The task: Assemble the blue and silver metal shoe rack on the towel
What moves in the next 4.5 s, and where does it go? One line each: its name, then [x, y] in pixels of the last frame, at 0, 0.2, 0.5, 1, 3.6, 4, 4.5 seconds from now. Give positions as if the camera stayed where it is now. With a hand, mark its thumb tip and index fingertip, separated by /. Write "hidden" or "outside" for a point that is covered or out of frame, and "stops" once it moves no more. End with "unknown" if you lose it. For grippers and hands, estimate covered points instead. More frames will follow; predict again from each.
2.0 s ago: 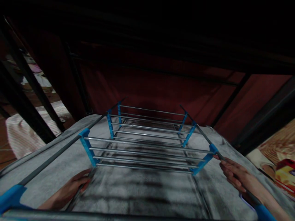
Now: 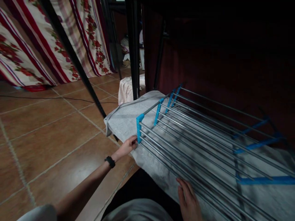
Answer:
blue and silver metal shoe rack: [198, 144] [196, 142] [197, 142] [196, 140] [192, 133] stops
left hand: [135, 145]/[139, 142] [139, 145]/[140, 144] [139, 144]/[139, 144] [140, 145]/[138, 144] [178, 174]/[182, 173] [180, 175]/[183, 173] [180, 175]/[182, 174]
right hand: [180, 190]/[176, 182] [170, 178]/[167, 167] [168, 171]/[165, 164] [168, 166]/[165, 163] outside outside outside

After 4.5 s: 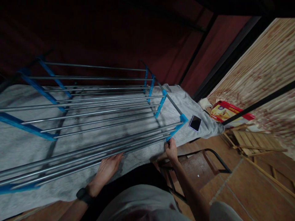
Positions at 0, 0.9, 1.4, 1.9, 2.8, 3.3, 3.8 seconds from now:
blue and silver metal shoe rack: [108, 117] [108, 117] [108, 117] [108, 118] [115, 119] [117, 119] [115, 121]
left hand: [121, 158]/[124, 153] [121, 158]/[126, 153] [120, 159]/[126, 153] [121, 159]/[126, 154] [118, 162]/[118, 161] stops

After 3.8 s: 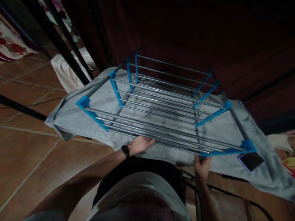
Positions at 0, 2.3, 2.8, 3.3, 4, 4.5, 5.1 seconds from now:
blue and silver metal shoe rack: [161, 110] [163, 113] [162, 113] [164, 112] [157, 104] stops
left hand: [152, 144]/[151, 144] [139, 142]/[138, 141] [139, 141]/[137, 141] [135, 140]/[136, 138] [139, 139]/[143, 138] stops

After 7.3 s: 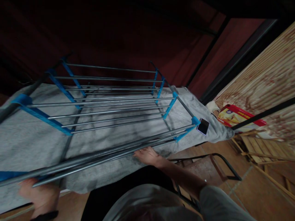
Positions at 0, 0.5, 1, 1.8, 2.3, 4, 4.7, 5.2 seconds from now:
blue and silver metal shoe rack: [120, 114] [120, 113] [128, 119] [127, 121] [125, 121] [122, 111] [125, 113] [124, 109]
right hand: [134, 158]/[135, 155] [141, 152]/[135, 154] [138, 155]/[139, 155] [139, 157]/[138, 154] [139, 157]/[138, 153] [142, 159]/[134, 157] [126, 127]/[119, 126] [115, 126]/[111, 128]

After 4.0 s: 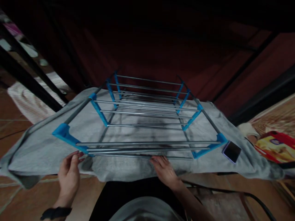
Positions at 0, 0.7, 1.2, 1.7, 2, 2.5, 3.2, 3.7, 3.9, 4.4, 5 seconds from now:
blue and silver metal shoe rack: [146, 115] [148, 118] [147, 114] [144, 114] [143, 113] [141, 113] [138, 111] [137, 111] stops
left hand: [78, 156]/[79, 151] [94, 127]/[93, 121] [105, 122]/[106, 119] [103, 122]/[106, 119] [106, 124]/[106, 122] [106, 125]/[107, 121] [108, 123]/[108, 121] stops
right hand: [156, 165]/[148, 161] [147, 130]/[141, 128] [137, 128]/[133, 129] [134, 126]/[133, 127] [132, 126]/[133, 127] [110, 125]/[107, 123] [108, 123]/[106, 123] [107, 123]/[107, 122] [107, 123]/[105, 123] [108, 123]/[105, 124] [107, 121]/[101, 121]

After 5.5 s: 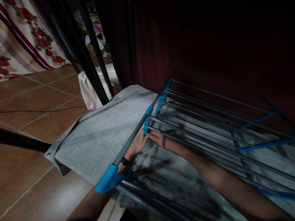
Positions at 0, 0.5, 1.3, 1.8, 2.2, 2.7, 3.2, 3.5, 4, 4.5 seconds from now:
blue and silver metal shoe rack: [194, 138] [194, 139] [194, 139] [197, 141] [206, 151] [228, 187] [245, 208] [254, 220] outside outside
left hand: [148, 136]/[149, 131] [148, 136]/[149, 131] [148, 136]/[149, 132] [149, 136]/[149, 132] [150, 139]/[150, 130] [114, 166]/[117, 155] [97, 176]/[127, 160] [98, 174]/[125, 167] [98, 174]/[122, 173] [98, 172]/[120, 175]
right hand: [149, 136]/[144, 137] [150, 136]/[148, 134] [155, 140]/[155, 140] [155, 139]/[155, 139] [165, 157]/[159, 148] outside [172, 217]/[159, 203] outside/[164, 210] outside/[166, 211] outside/[165, 209]

